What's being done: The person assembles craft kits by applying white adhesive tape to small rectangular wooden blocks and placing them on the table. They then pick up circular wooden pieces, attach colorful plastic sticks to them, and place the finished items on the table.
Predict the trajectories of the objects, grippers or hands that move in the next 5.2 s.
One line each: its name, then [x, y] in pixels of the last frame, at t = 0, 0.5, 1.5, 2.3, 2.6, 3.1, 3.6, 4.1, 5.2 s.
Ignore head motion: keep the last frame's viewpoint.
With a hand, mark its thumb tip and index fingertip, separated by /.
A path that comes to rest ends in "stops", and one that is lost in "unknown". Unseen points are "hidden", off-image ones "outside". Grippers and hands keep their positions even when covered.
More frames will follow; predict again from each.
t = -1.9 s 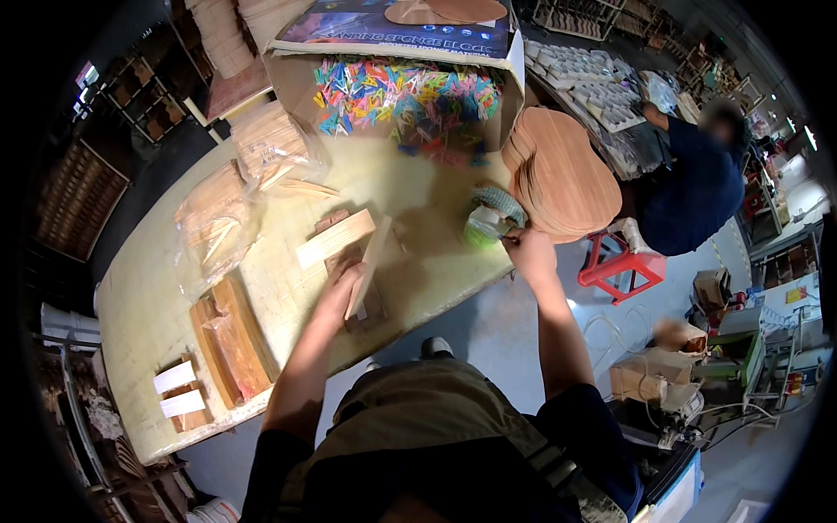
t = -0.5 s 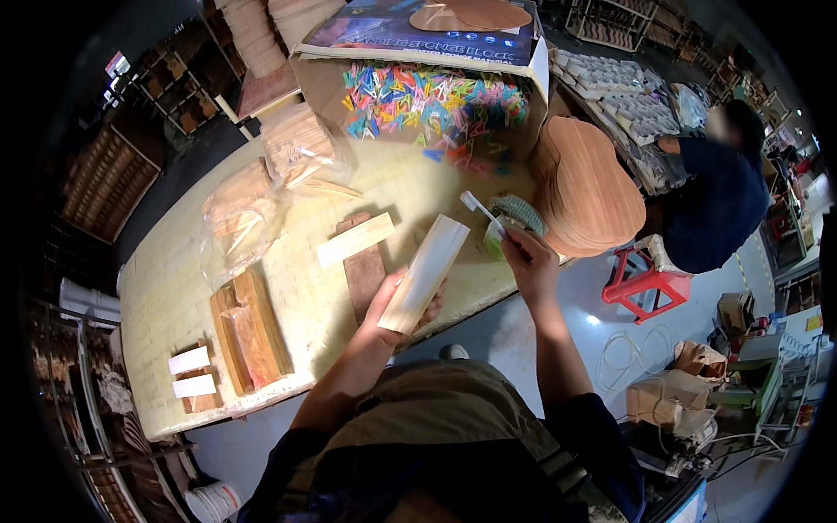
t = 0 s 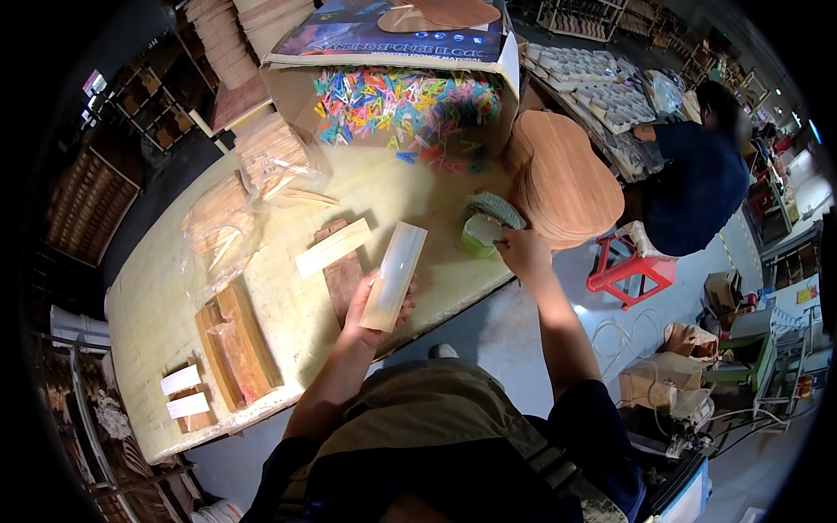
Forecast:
bundle of pale wooden strips: [394, 277] [390, 272] [380, 281] [368, 269] [358, 268] [357, 268] [357, 268] [349, 279] [239, 323]
glue toothbrush: [493, 241] [416, 301] [426, 249] [394, 280] [392, 277] [376, 318] [371, 289] [388, 270] [415, 247]
left hand: [382, 270]/[410, 275] [381, 262]/[407, 265] [362, 274]/[396, 276] [346, 261]/[380, 259] [336, 259]/[371, 257] [336, 264]/[372, 257] [334, 262]/[370, 256] [335, 271]/[365, 271] [230, 335]/[240, 313]
right hand: [503, 244]/[507, 241] [453, 302]/[447, 290] [449, 267]/[445, 256] [430, 292]/[423, 281] [425, 297]/[417, 285] [418, 308]/[409, 300] [409, 305]/[396, 295] [419, 273]/[413, 261] [430, 279]/[426, 263]

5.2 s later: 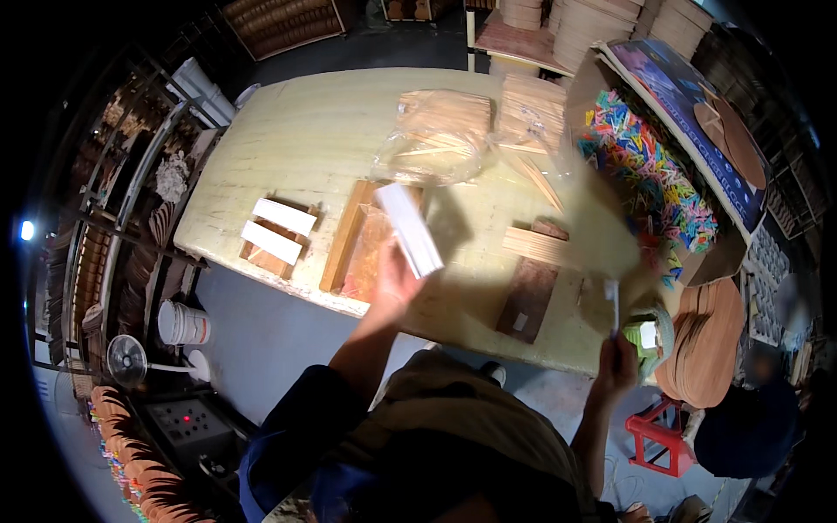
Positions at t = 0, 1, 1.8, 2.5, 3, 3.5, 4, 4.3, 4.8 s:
bundle of pale wooden strips: [409, 230] [375, 217] stops
bundle of pale wooden strips: [536, 245] [549, 248] [566, 285] [600, 318] [591, 317] [580, 314] [595, 323] [596, 328] [592, 329]
glue toothbrush: [615, 314] [629, 359] [647, 348] [619, 340] [652, 353] [648, 344] [636, 341] [644, 334] [657, 323]
left hand: [395, 234]/[418, 222] [526, 257]/[539, 230] [561, 279]/[563, 279] [594, 301]/[607, 325] [581, 305]/[598, 330] [573, 301]/[591, 322] [588, 306]/[604, 332] [590, 308]/[603, 338] [587, 310]/[599, 338]
right hand: [604, 345]/[612, 332] [616, 382]/[623, 372] [646, 364]/[646, 356] [616, 372]/[625, 362] [652, 370]/[654, 367] [645, 357]/[643, 356] [632, 369]/[641, 358] [622, 373]/[631, 362] [652, 355]/[659, 347]

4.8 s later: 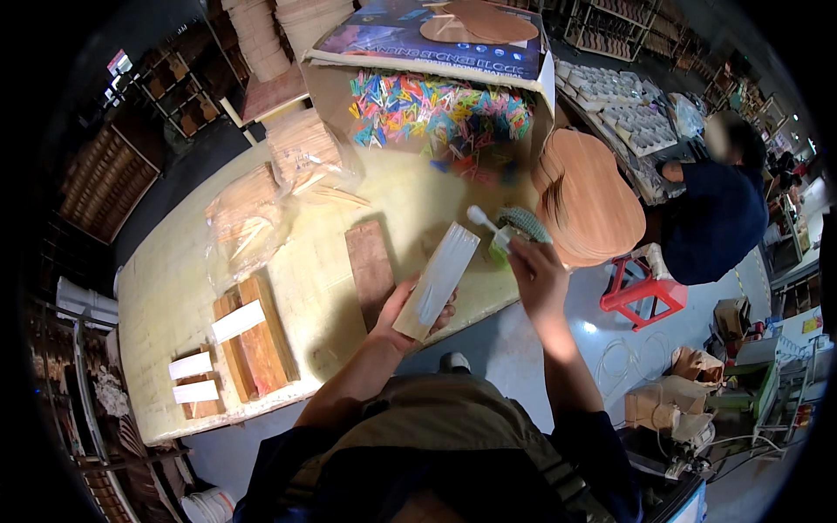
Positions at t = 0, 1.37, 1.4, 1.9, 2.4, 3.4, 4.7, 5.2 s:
bundle of pale wooden strips: [437, 281] [411, 265] [410, 264] [397, 266] [396, 271] [380, 283] [283, 327] [247, 352]
glue toothbrush: [494, 229] [447, 288] [438, 294] [400, 332] [422, 252] [405, 299] [471, 280] [478, 275]
left hand: [419, 271]/[452, 283] [393, 254]/[427, 255] [391, 254]/[428, 254] [386, 259]/[414, 257] [381, 263]/[417, 263] [368, 279]/[402, 282] [278, 333]/[304, 314] [258, 352]/[259, 338]
right hand: [515, 257]/[515, 246] [476, 321]/[466, 308] [478, 321]/[467, 309] [455, 327]/[441, 316] [464, 273]/[452, 256] [451, 296]/[445, 282] [492, 262]/[501, 260] [508, 258]/[515, 247]

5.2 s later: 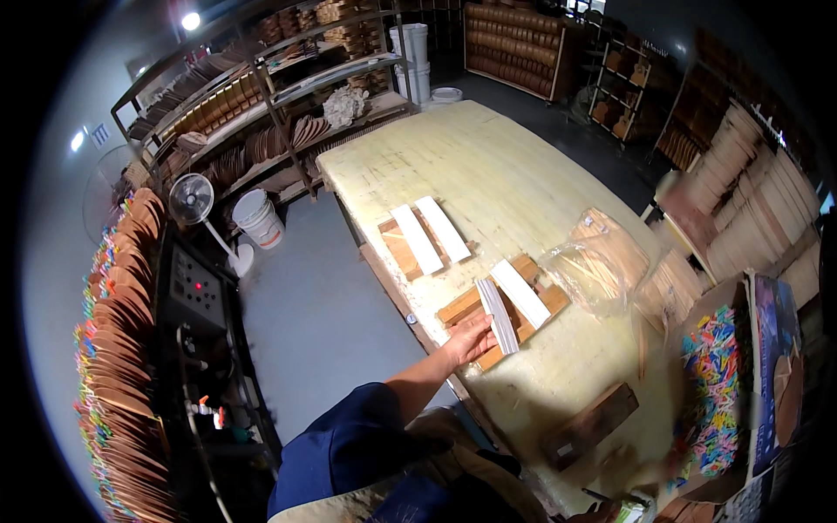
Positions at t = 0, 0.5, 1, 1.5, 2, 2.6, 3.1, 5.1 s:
guitar-shaped wooden panel: outside outside outside outside outside outside outside [583, 403]
left hand: [489, 317]/[500, 312] [484, 322]/[485, 318] [479, 323]/[475, 319] [568, 479]/[572, 478] outside/[591, 522] outside outside [599, 419]/[616, 402]
right hand: [609, 507]/[616, 507] [610, 493]/[617, 487] outside outside outside outside outside [721, 458]/[730, 458]

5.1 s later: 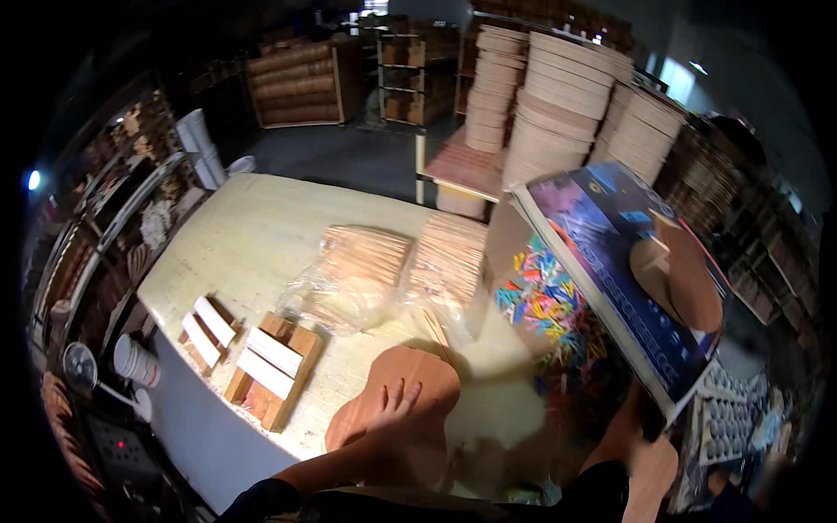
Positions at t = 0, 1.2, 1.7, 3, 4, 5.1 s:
thin wooden strip: hidden hidden [270, 374] [410, 409] [391, 397] [405, 406]
left hand: [427, 424]/[436, 400] [283, 393]/[278, 385] [267, 363]/[269, 369] [416, 406]/[415, 409] [420, 411]/[423, 406] [288, 349]/[284, 341]
right hand: [649, 375]/[663, 367] [502, 398]/[511, 388] [500, 415]/[508, 411] [479, 412]/[481, 412] [364, 375]/[360, 371] [506, 413]/[514, 395]

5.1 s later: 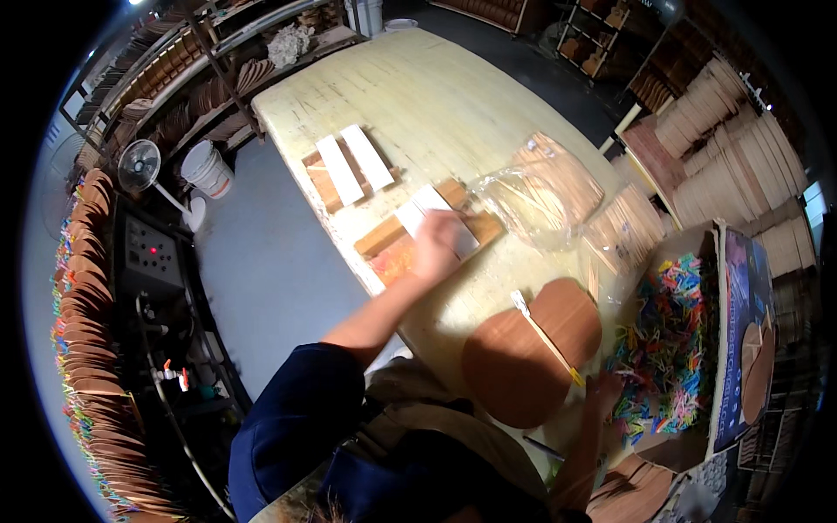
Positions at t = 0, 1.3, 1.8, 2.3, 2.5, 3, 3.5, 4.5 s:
blue clothespin: hidden hidden hidden hidden hidden hidden [569, 327] [479, 315]
left hand: [451, 230]/[451, 220] [508, 354]/[510, 354] [517, 363]/[519, 363] [519, 363]/[519, 362] [519, 365]/[517, 364] [519, 360]/[518, 361] [520, 366]/[519, 364] [470, 362]/[468, 354]
right hand: [589, 382]/[602, 370] [574, 423]/[572, 421] [561, 415]/[558, 412] [594, 381]/[594, 374] [599, 370]/[601, 364] [599, 349]/[600, 352] [569, 322]/[579, 311] [591, 341]/[589, 332]

